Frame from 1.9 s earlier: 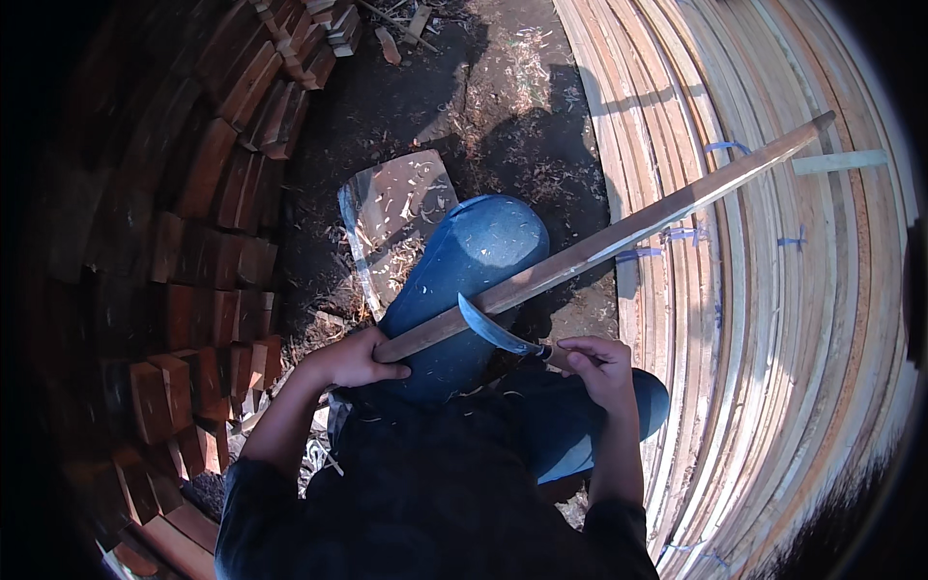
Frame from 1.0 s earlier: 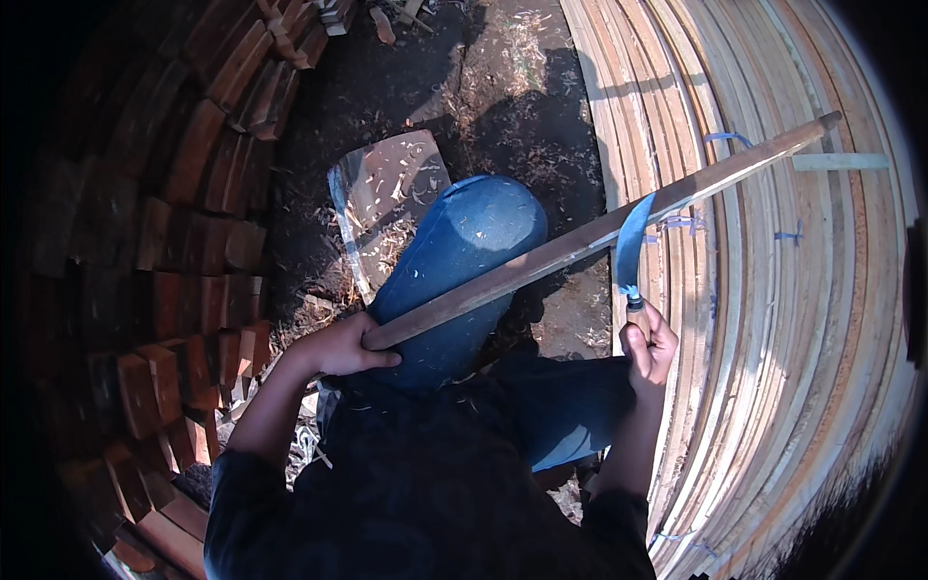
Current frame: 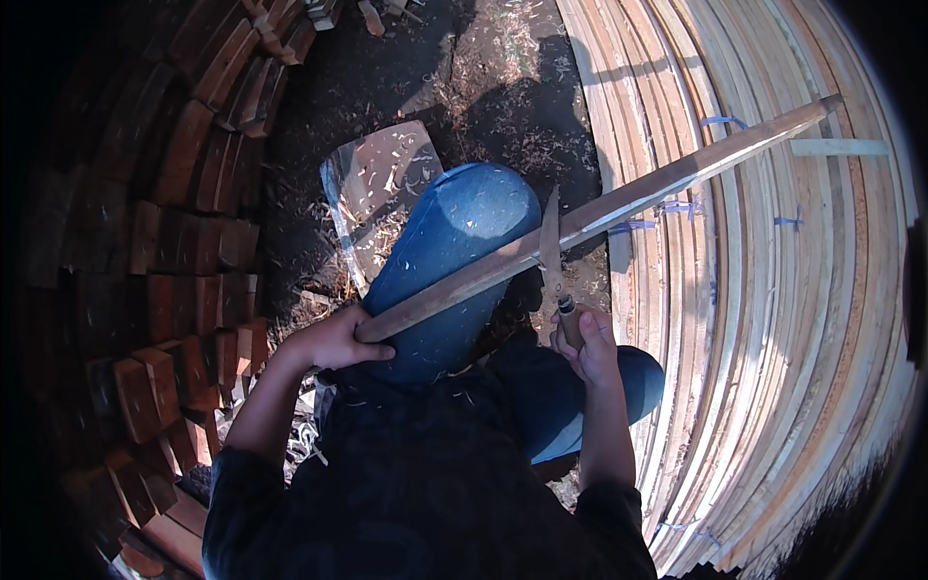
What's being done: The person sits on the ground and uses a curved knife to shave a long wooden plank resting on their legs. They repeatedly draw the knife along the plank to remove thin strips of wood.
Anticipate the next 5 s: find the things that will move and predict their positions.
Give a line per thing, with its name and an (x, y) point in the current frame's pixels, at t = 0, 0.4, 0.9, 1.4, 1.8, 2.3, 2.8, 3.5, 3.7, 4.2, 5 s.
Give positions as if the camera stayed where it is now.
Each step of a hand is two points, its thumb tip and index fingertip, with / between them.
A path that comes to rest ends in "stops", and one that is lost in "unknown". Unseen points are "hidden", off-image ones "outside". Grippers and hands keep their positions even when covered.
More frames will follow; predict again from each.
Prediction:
curved knife with wooden handle: (552, 271) (558, 268) (631, 256) (638, 256) (512, 304) (607, 254) (635, 254) (537, 296) (507, 302) (555, 284) (524, 292)
right hand: (590, 312)/(553, 316) (610, 313)/(589, 301) (607, 318)/(595, 304) (627, 317)/(609, 295) (581, 331)/(577, 313) (620, 311)/(610, 296) (600, 318)/(598, 299) (590, 334)/(582, 310) (577, 328)/(579, 307) (592, 334)/(586, 313) (578, 329)/(574, 312)

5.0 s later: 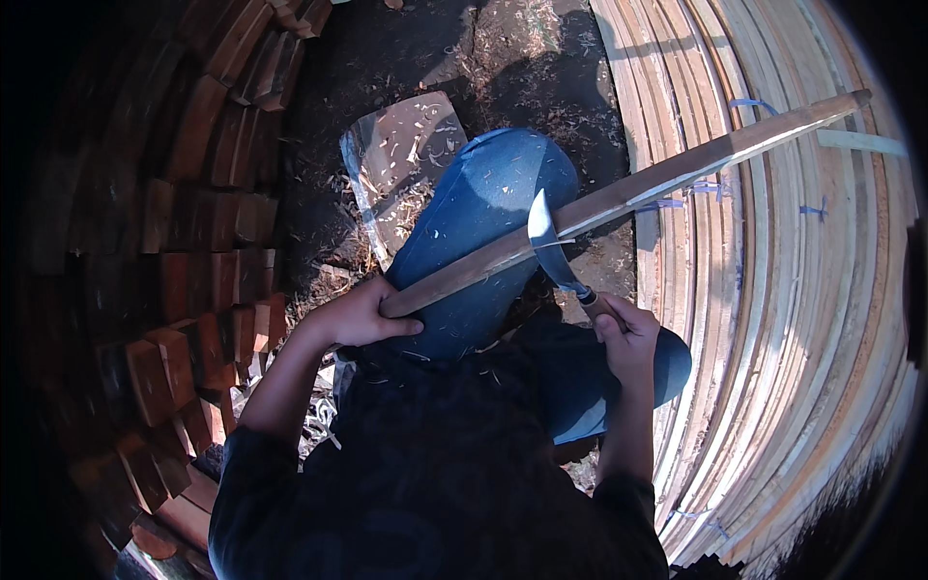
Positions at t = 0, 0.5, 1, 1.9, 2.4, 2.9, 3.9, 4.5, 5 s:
long wooden plank: (615, 200) (614, 197) (614, 198) (604, 194) (599, 194) (604, 193) (584, 164) (668, 168) (641, 169)
curved knife with wooden handle: (557, 265) (548, 267) (544, 273) (498, 309) (491, 309) (482, 321) (638, 273) (646, 285) (569, 269)
left hand: (421, 327)/(396, 317) (421, 329)/(397, 322) (424, 332)/(397, 317) (417, 350)/(394, 330) (422, 350)/(408, 324) (428, 347)/(406, 328) (381, 328)/(376, 303) (446, 309)/(428, 289) (412, 324)/(394, 302)
right hand: (611, 306)/(607, 288) (603, 307)/(598, 288) (592, 313)/(594, 291) (561, 329)/(556, 311) (548, 335)/(547, 312) (545, 347)/(543, 321) (616, 322)/(605, 308) (622, 319)/(633, 306) (571, 308)/(597, 293)

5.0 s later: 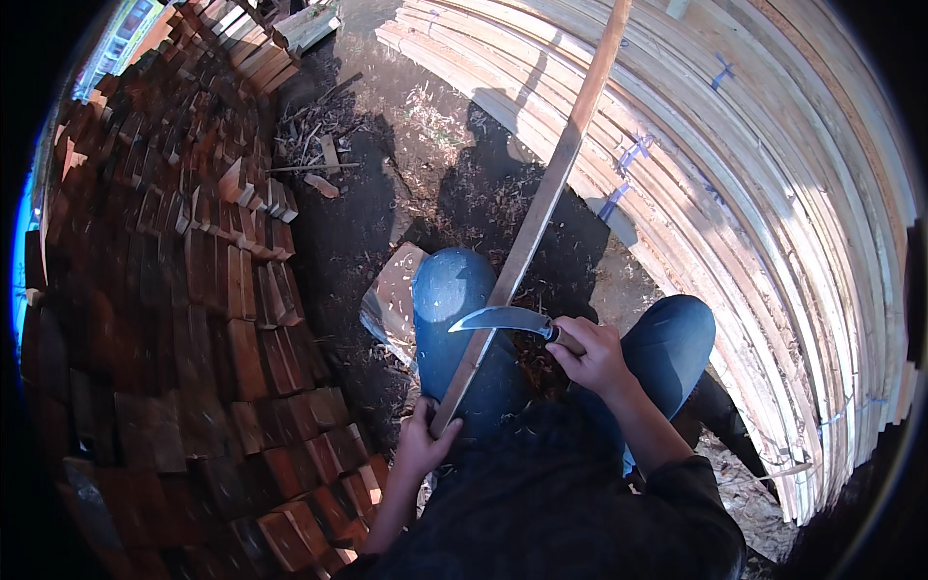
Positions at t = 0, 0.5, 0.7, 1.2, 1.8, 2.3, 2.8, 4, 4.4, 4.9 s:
long wooden plank: (544, 204) (548, 213) (550, 218) (549, 223) (528, 233) (521, 249) (520, 231) stops
curved knife with wooden handle: (526, 320) (594, 252) (523, 322) (537, 298) (527, 296) (557, 238) (544, 256) (540, 243) (529, 264) (520, 292)
right hand: (550, 345)/(558, 322) (596, 299)/(609, 280) (563, 341)/(571, 319) (562, 327)/(573, 306) (553, 328)/(564, 307) (572, 289)/(585, 268) (566, 290)/(576, 268) (567, 282)/(575, 259) (569, 279)/(578, 259) (561, 297)/(573, 274)

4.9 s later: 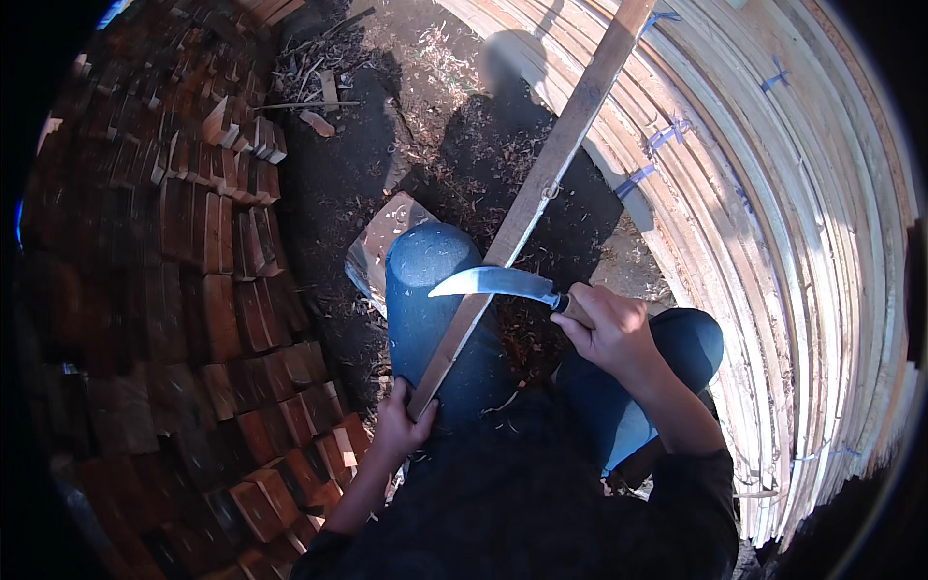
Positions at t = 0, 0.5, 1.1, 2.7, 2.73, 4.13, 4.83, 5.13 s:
long wooden plank: (532, 197) (528, 194) (537, 198) (549, 183) (549, 183) (528, 187) (531, 187) (524, 188)
curved knife with wooden handle: (522, 286) (551, 227) (607, 165) (511, 297) (506, 299) (533, 245) (547, 240) (521, 265)
right hand: (568, 298)/(586, 275) (570, 286)/(588, 265) (611, 225)/(627, 212) (538, 325)/(562, 309) (535, 330)/(559, 313) (559, 275)/(582, 265) (570, 266)/(591, 262) (545, 297)/(568, 287)

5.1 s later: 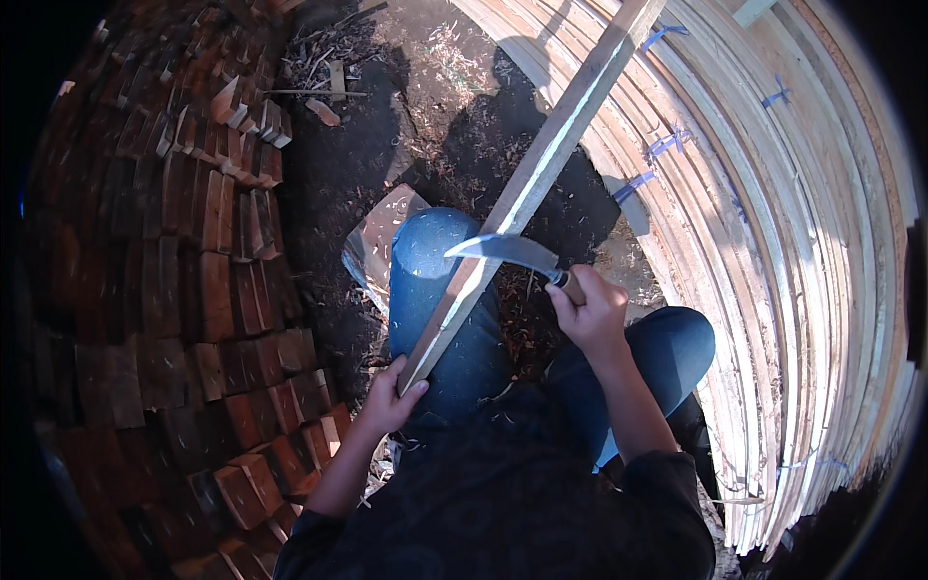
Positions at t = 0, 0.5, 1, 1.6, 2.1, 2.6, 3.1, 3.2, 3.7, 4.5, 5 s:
long wooden plank: (531, 183) (532, 181) (530, 186) (531, 184) (522, 184) (514, 186) (501, 200) (504, 188) (503, 198) (547, 167) (587, 171)
curved knife with wooden handle: (526, 254) (601, 162) (546, 233) (543, 229) (486, 294) (538, 219) (547, 197) (476, 292) (510, 238) (538, 285) (616, 265)
right hand: (547, 286)/(571, 278) (600, 218)/(619, 222) (571, 258)/(596, 260) (558, 260)/(587, 263) (526, 300)/(556, 296) (555, 256)/(580, 264) (564, 236)/(585, 248) (518, 297)/(540, 297) (539, 268)/(563, 271) (540, 324)/(555, 321) (608, 312)/(605, 292)

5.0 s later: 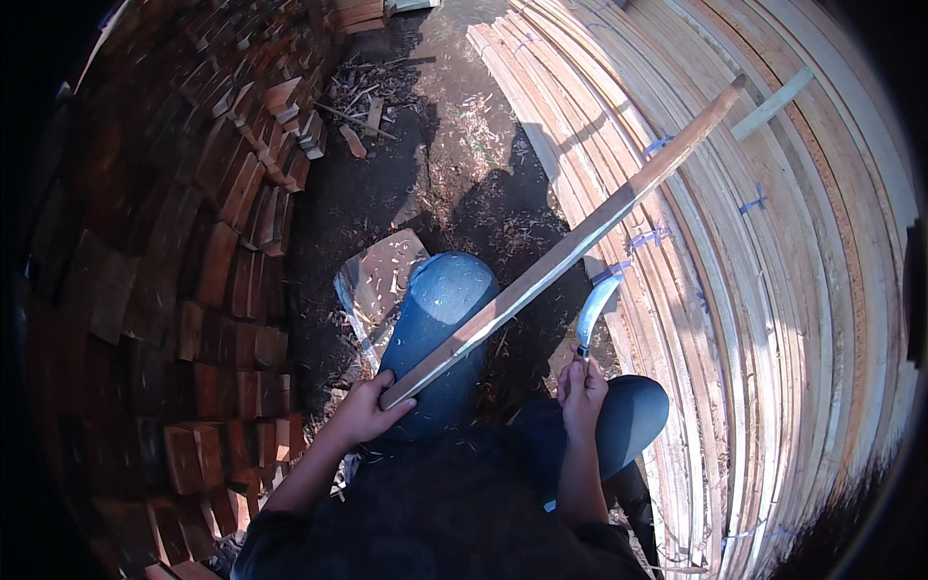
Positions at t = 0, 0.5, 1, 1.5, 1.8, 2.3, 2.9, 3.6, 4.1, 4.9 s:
long wooden plank: (576, 244) (600, 250) (597, 261) (594, 266) (596, 269) stops
curved knife with wooden handle: (586, 325) (641, 281) (665, 273) (603, 287) (603, 288) (600, 286) (637, 260) (610, 298) (657, 269) (660, 259)
right hand: (573, 363)/(573, 348) (636, 329)/(644, 317) (670, 325)/(673, 305) (635, 333)/(639, 309) (630, 335)/(636, 311) (625, 331)/(632, 306) (634, 329)/(641, 306) (630, 359)/(640, 328) (671, 325)/(674, 303) (677, 316)/(675, 292)

